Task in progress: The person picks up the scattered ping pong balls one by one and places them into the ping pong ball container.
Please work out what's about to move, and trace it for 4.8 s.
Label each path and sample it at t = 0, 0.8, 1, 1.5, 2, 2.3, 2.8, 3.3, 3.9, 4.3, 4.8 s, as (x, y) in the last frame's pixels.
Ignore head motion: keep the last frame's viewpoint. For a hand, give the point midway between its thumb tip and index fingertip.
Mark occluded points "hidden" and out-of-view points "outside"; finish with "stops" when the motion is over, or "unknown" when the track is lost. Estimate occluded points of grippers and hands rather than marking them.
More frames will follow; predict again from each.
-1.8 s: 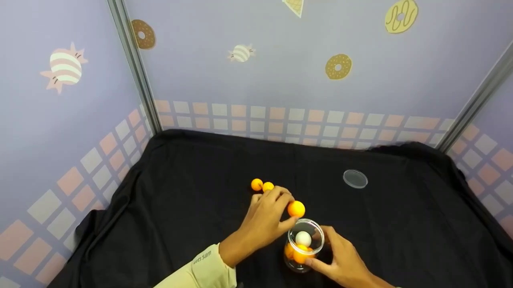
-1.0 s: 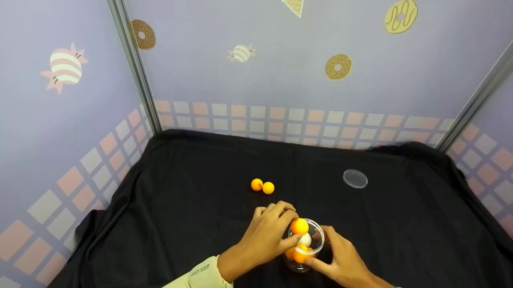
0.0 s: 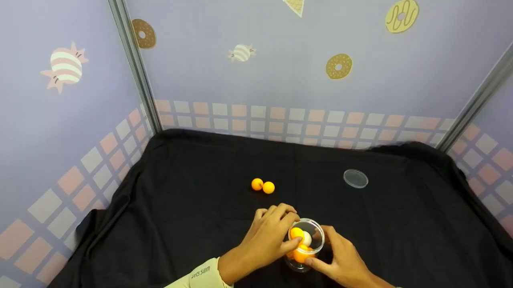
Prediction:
orange ping pong ball: (269, 187) (269, 187) (269, 187) (269, 187) (269, 187) (269, 187) (269, 187) (269, 187) (273, 187) (278, 191) (290, 199)
left hand: (297, 227) (297, 206) (293, 197) (284, 184) (271, 181) (267, 180) (266, 181) (267, 182) (271, 182) (276, 188) (288, 196)

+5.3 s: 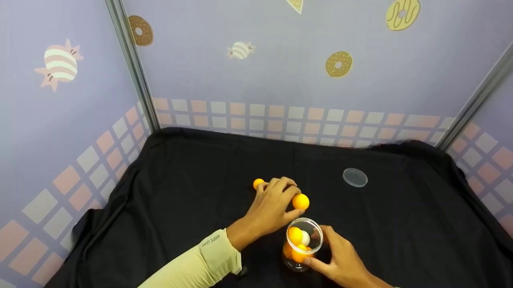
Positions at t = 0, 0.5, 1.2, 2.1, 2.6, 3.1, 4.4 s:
orange ping pong ball: (301, 202) (309, 220) (311, 230) (310, 241) stops
left hand: (298, 199) (306, 218) (308, 227) (306, 225) (303, 219) (278, 185) (257, 178)

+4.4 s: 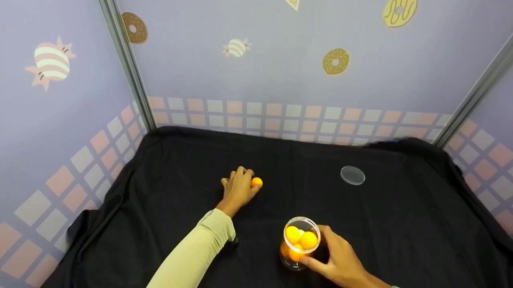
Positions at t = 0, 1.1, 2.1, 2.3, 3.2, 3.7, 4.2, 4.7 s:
orange ping pong ball: (256, 183) (256, 184) (283, 184) (292, 189) (303, 223) (304, 223) (308, 238) (308, 238)
left hand: (254, 177) (253, 181) (279, 182) (288, 189) (298, 223) (298, 222) (296, 220) (290, 211)

